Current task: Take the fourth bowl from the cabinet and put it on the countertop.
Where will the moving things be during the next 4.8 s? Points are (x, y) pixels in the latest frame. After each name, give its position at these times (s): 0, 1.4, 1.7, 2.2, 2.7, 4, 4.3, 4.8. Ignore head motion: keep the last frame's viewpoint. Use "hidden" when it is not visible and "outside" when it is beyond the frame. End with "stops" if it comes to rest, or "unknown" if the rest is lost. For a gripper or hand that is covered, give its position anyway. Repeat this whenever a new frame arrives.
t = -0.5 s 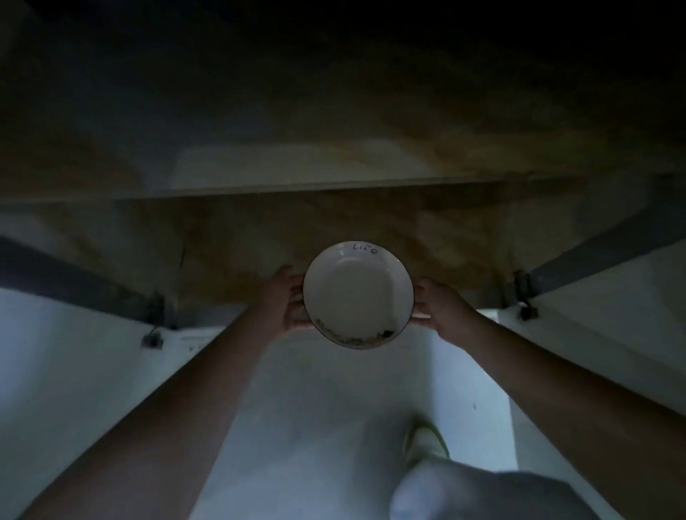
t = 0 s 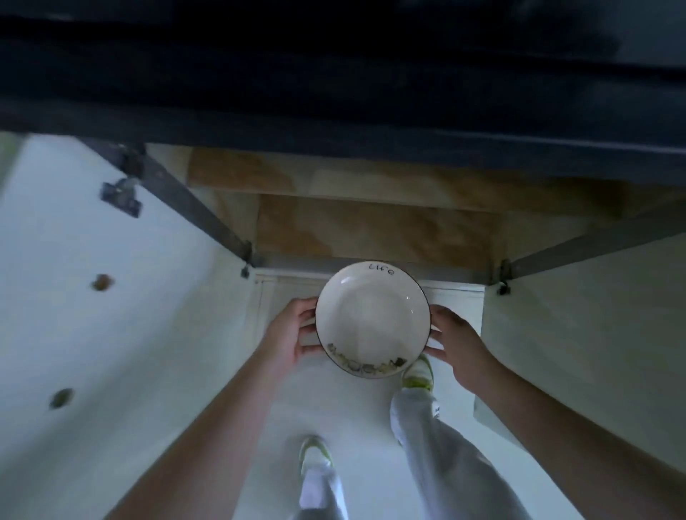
white bowl with cartoon print: (373, 319) hidden hidden hidden hidden hidden outside outside

